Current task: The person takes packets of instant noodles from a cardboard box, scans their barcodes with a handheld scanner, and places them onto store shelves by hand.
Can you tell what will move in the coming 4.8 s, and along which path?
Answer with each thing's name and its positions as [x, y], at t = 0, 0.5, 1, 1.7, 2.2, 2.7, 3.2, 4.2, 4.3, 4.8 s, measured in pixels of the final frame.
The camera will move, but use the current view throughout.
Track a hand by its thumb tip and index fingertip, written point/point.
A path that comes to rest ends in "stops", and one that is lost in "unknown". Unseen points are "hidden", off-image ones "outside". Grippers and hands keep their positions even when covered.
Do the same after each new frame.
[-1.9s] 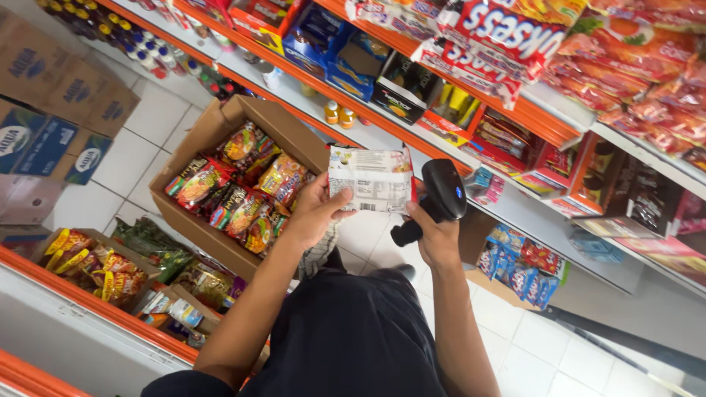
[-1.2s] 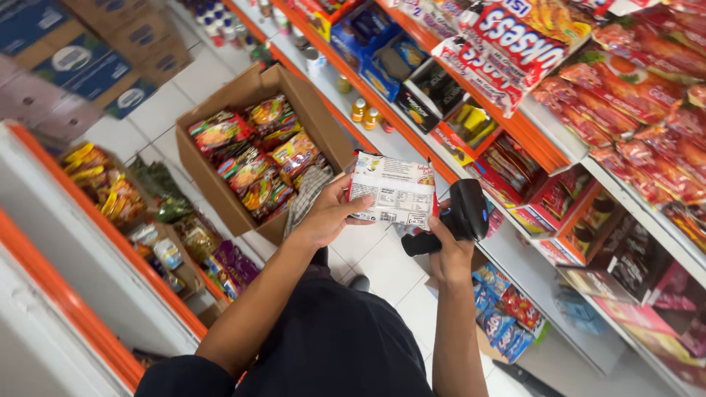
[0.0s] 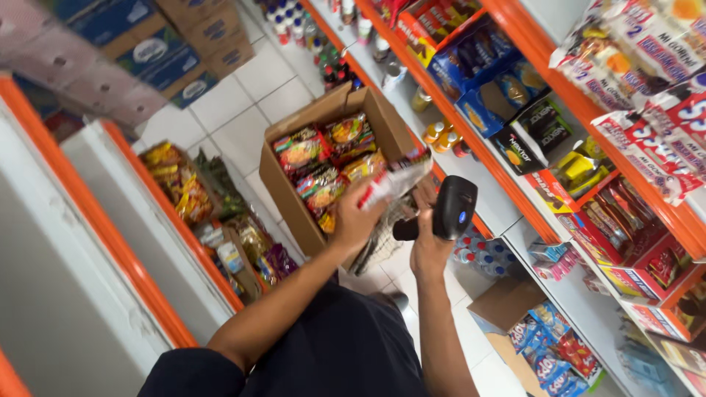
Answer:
black handheld barcode scanner: [452, 207] [478, 175] [454, 148] [485, 13] outside outside [392, 84] [349, 183] [349, 178] [359, 173]
red and black instant noodle packet: [395, 183] [428, 172] [397, 109] outside outside outside outside stops
black and orange instant noodle packet with egg picture: [329, 218] [329, 218] [329, 218] [329, 218] [329, 218] [329, 218] [329, 218] [329, 218] [329, 218] [323, 200]
left hand: [389, 198]/[379, 176] [398, 170]/[392, 135] [367, 105]/[372, 96] outside outside outside [375, 67]/[386, 57] [320, 171]/[336, 167] [319, 172]/[336, 168] [320, 168]/[340, 161]
right hand: [424, 214]/[435, 198] [451, 188]/[451, 170] [418, 146]/[433, 142] [458, 5]/[485, 4] [463, 20]/outside [471, 25]/outside [374, 82]/[397, 82] [332, 189]/[350, 188] [333, 189]/[351, 186] [339, 183]/[367, 177]

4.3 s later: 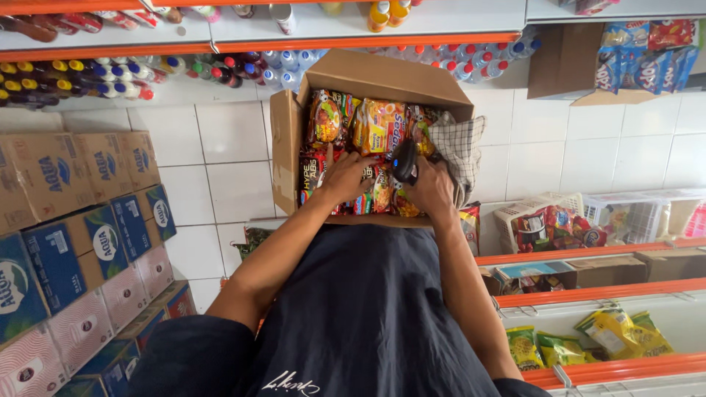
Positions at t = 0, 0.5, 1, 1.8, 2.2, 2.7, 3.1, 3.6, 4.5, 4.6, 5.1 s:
black handheld barcode scanner: [404, 160] [416, 152] [440, 143] [409, 123] [416, 128] [447, 130] [451, 132] [476, 128] [455, 115] [466, 87] [493, 10]
black and orange instant noodle packet with egg picture: [404, 200] [404, 194] [381, 155] [357, 139] [367, 153] [376, 139] [384, 143] [397, 152] [381, 119] [383, 113] outside
left hand: [372, 183]/[375, 162] [383, 187]/[382, 160] [368, 156]/[359, 132] [350, 159]/[346, 133] [356, 154]/[352, 135] [363, 157]/[348, 132] [362, 158]/[360, 137] [369, 162]/[371, 147] [341, 153]/[344, 117] [338, 156]/[361, 133] [349, 57]/outside
right hand: [407, 183]/[414, 162] [416, 179]/[425, 145] [411, 165]/[424, 136] [384, 146]/[388, 128] [386, 163]/[391, 134] [411, 154]/[425, 123] [417, 156]/[431, 123] [436, 156]/[450, 133] [427, 130]/[430, 101] [444, 100]/[450, 77] [436, 3]/outside

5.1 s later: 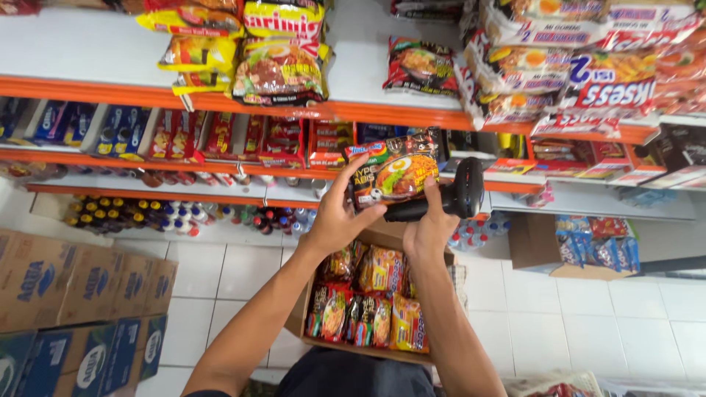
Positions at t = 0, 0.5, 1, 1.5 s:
black handheld barcode scanner: [464, 190] [483, 181] [534, 236] [643, 244]
black and orange instant noodle packet with egg picture: [395, 171] [408, 158] [469, 223] [579, 229]
left hand: [376, 202]/[367, 160] [384, 176]/[381, 140] [446, 232]/[445, 205] [566, 243]/[552, 213]
right hand: [430, 182]/[444, 180] [444, 184]/[461, 179] [499, 245]/[513, 230] [612, 252]/[622, 242]

